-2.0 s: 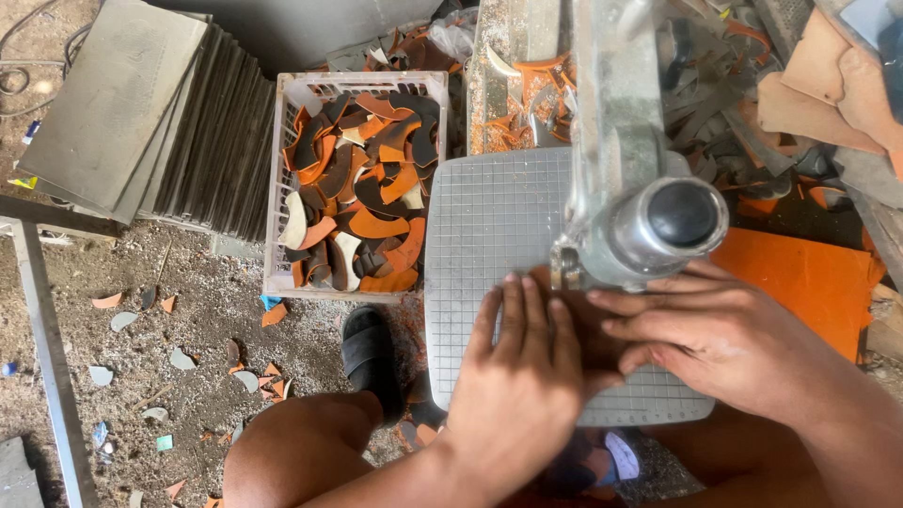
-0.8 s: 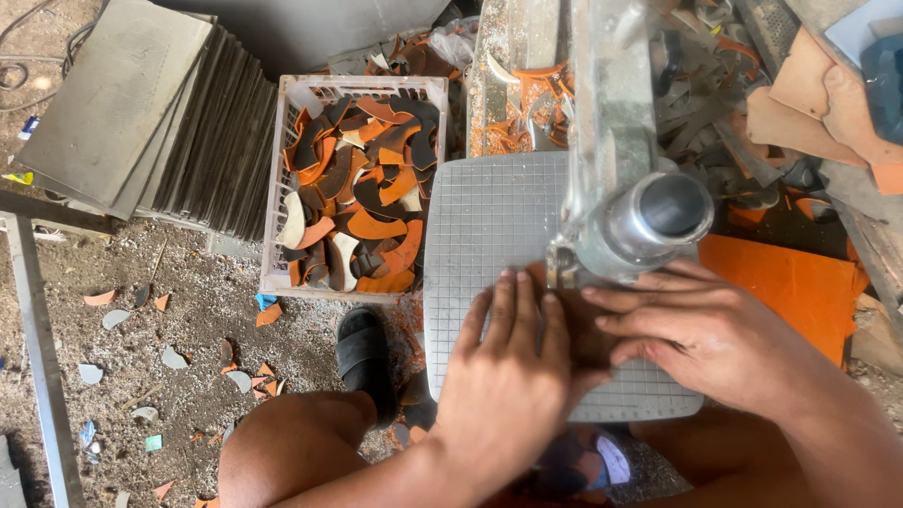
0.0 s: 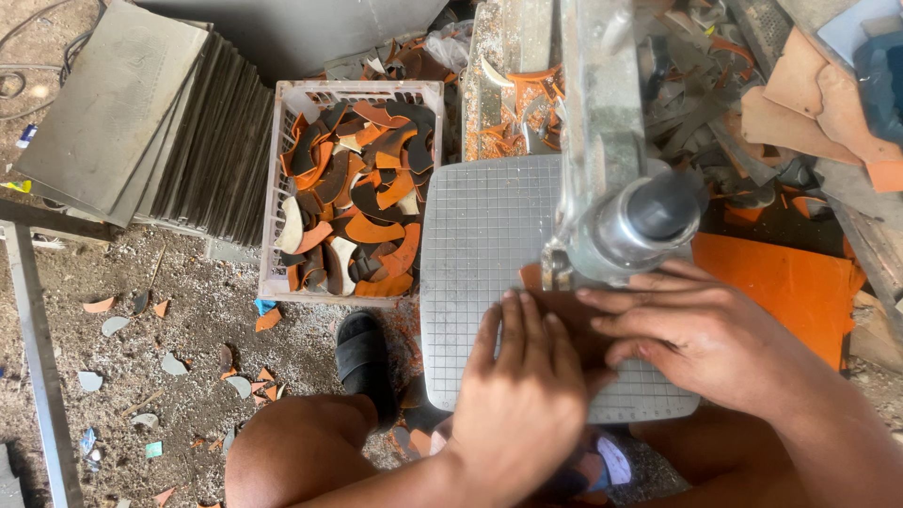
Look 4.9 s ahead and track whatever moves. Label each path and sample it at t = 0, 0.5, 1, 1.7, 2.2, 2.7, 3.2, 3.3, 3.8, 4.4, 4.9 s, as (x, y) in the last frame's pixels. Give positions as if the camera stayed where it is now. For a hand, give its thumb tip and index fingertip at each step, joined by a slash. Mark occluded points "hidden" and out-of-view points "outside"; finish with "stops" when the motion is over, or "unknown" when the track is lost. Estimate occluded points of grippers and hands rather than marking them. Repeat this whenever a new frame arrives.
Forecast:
curved reddish-brown leather piece with tan back: (569, 316) (567, 315) (565, 312) (560, 306) (552, 303) (541, 295) (543, 293) (543, 289) (541, 275) (542, 255) (547, 239)
left hand: (606, 374)/(546, 318) (598, 372)/(546, 317) (579, 363)/(543, 309) (558, 366)/(529, 296) (540, 353)/(526, 290) (529, 345)/(514, 280) (542, 339)/(519, 299) (542, 338)/(519, 295) (539, 324)/(522, 280) (530, 302)/(527, 270) (529, 294)/(529, 260)
right hand: (611, 355)/(601, 336) (612, 351)/(605, 332) (613, 346)/(598, 331) (602, 344)/(583, 328) (589, 337)/(575, 329) (566, 334)/(572, 313) (580, 347)/(596, 319) (579, 338)/(598, 315) (577, 329)/(598, 297) (582, 312)/(599, 297) (584, 309)/(598, 290)

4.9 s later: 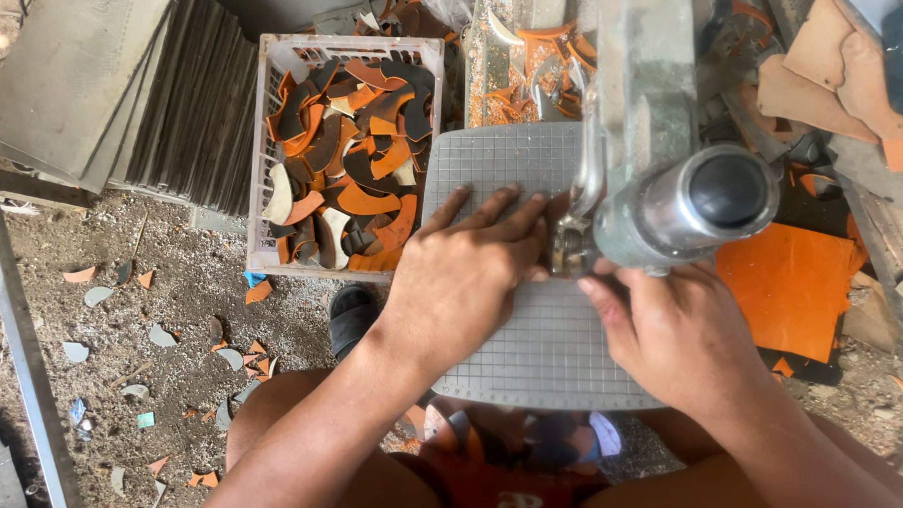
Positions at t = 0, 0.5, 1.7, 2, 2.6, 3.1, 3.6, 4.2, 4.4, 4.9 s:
curved reddish-brown leather piece with tan back: (556, 214) (559, 208) (406, 124) (352, 174) stops
curved cream leather piece: hidden hidden hidden hidden (511, 395) (595, 402) (570, 377) (513, 351) (518, 350) (547, 322)
left hand: (533, 273)/(533, 236) (534, 267)/(539, 222) (395, 162)/(364, 132) (334, 196)/(307, 175) (347, 226)/(324, 202) (412, 246)/(381, 227) (443, 343)/(453, 313) (514, 367)/(490, 307) (521, 405)/(488, 308) (560, 373)/(509, 297)
right hand: (591, 289)/(607, 270) (594, 282)/(614, 261) (653, 281)/(658, 259) (733, 225)/(753, 219) (515, 387)/(530, 367) (658, 437)/(632, 394) (614, 427)/(623, 425) (584, 405)/(573, 356) (569, 448)/(560, 380) (601, 389)/(577, 360)

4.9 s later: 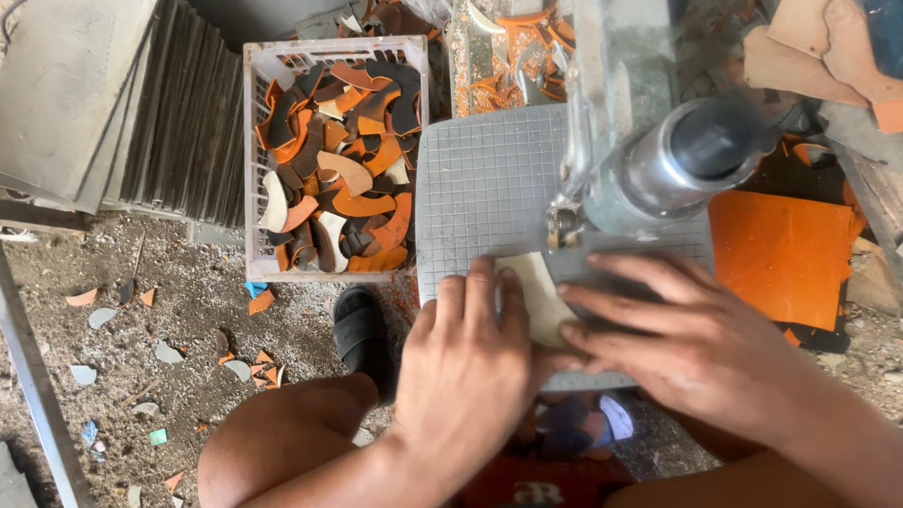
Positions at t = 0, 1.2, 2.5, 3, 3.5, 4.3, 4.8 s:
curved cream leather piece: (540, 299) (567, 302) (562, 296) (558, 293) (553, 287) (545, 276) (532, 253)
left hand: (556, 348)/(500, 278) (552, 332)/(523, 282) (534, 318)/(519, 273) (526, 312)/(517, 256) (520, 299)/(508, 258) (512, 270)/(519, 225) (515, 276)/(501, 222)
right hand: (598, 362)/(573, 335) (645, 341)/(606, 322) (617, 336)/(593, 327) (614, 337)/(586, 318) (608, 321)/(582, 302) (582, 304)/(571, 294) (563, 314)/(563, 289)

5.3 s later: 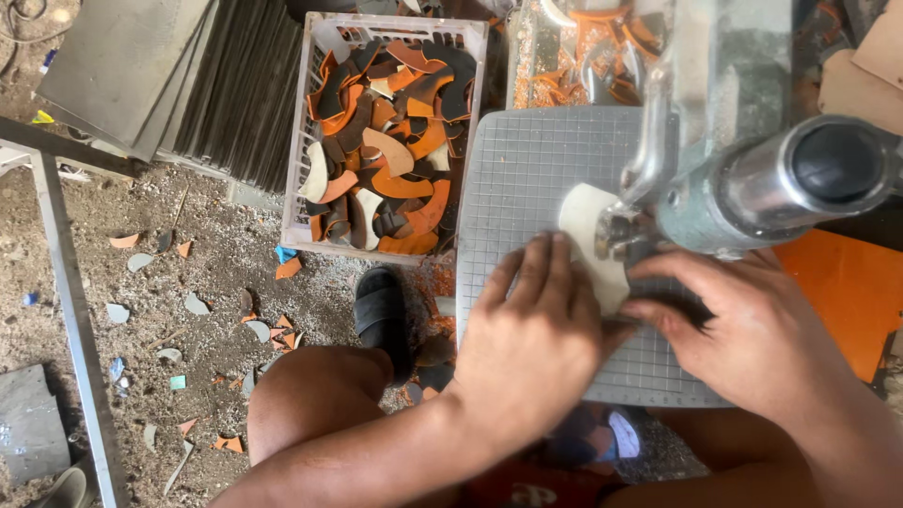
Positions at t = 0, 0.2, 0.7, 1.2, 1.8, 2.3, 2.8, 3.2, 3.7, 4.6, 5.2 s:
curved cream leather piece: (588, 243) (587, 239) (588, 232) (590, 227) (597, 211) (609, 190) (614, 188) (612, 184) (611, 179) (568, 160) (388, 118)
left hand: (629, 328)/(570, 268) (618, 311)/(565, 258) (603, 303)/(568, 251) (608, 301)/(573, 244) (598, 292)/(577, 235) (591, 277)/(579, 230) (587, 274)/(578, 238) (588, 265)/(581, 232) (586, 263)/(594, 216) (563, 232)/(541, 177) (380, 157)/(358, 121)
right hand: (632, 314)/(640, 274) (627, 308)/(642, 264) (627, 301)/(651, 262) (630, 298)/(651, 258) (628, 288)/(650, 239) (624, 277)/(651, 245) (632, 278)/(657, 247) (636, 277)/(640, 255) (636, 274)/(642, 256) (645, 274)/(661, 259) (720, 266)/(706, 244)

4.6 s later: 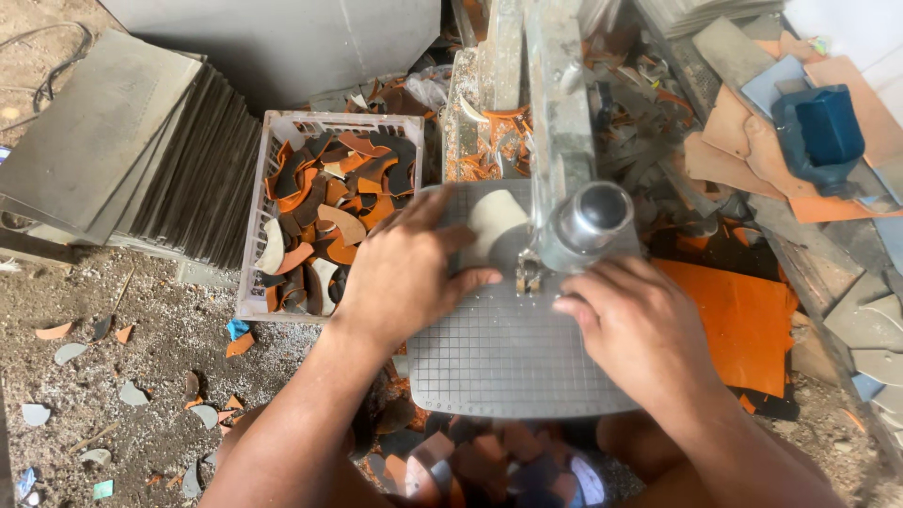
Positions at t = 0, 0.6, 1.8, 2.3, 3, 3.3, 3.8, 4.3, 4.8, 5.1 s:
curved cream leather piece: (494, 222) (343, 196) (359, 215) stops
dark brown leather piece: hidden hidden hidden hidden (493, 400) (498, 349) (531, 348) (542, 348) stops
left hand: (492, 277)/(470, 234) (336, 227)/(316, 198) (377, 269)/(358, 245) (385, 270)/(365, 249) (481, 405)/(498, 353) (494, 364)/(471, 325) (501, 372)/(489, 337) (508, 371)/(496, 338) (510, 367)/(495, 334) (505, 361)/(491, 338)
right hand: (560, 306)/(570, 292) (620, 297)/(607, 280) (520, 426)/(512, 412) (488, 445)/(505, 447) (535, 369)/(512, 354) (534, 411)/(537, 363) (594, 399)/(575, 379) (593, 387)/(582, 373) (588, 386)/(584, 371) (591, 382)/(585, 379)

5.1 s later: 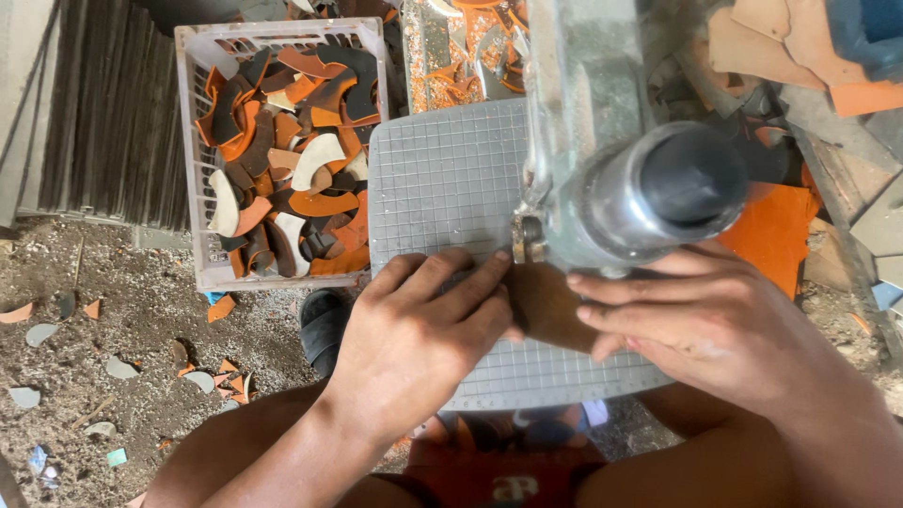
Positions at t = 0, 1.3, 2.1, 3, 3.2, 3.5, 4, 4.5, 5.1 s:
dark brown leather piece: (549, 305) (535, 291) (527, 280) (516, 266) (514, 259) (508, 247) (501, 239) (506, 228) (512, 210)
left hand: (502, 334)/(483, 308) (496, 309)/(474, 274) (491, 287)/(460, 250) (483, 265)/(459, 227) (480, 256)/(458, 220) (481, 248)/(462, 208) (532, 320)/(488, 264) (522, 306)/(488, 257) (515, 291)/(493, 241)
right hand: (606, 339)/(599, 337) (601, 329)/(576, 310) (596, 311)/(573, 300) (569, 310)/(553, 293) (566, 310)/(553, 290) (562, 301)/(549, 286) (574, 315)/(557, 278) (575, 319)/(578, 285) (570, 313)/(572, 287)

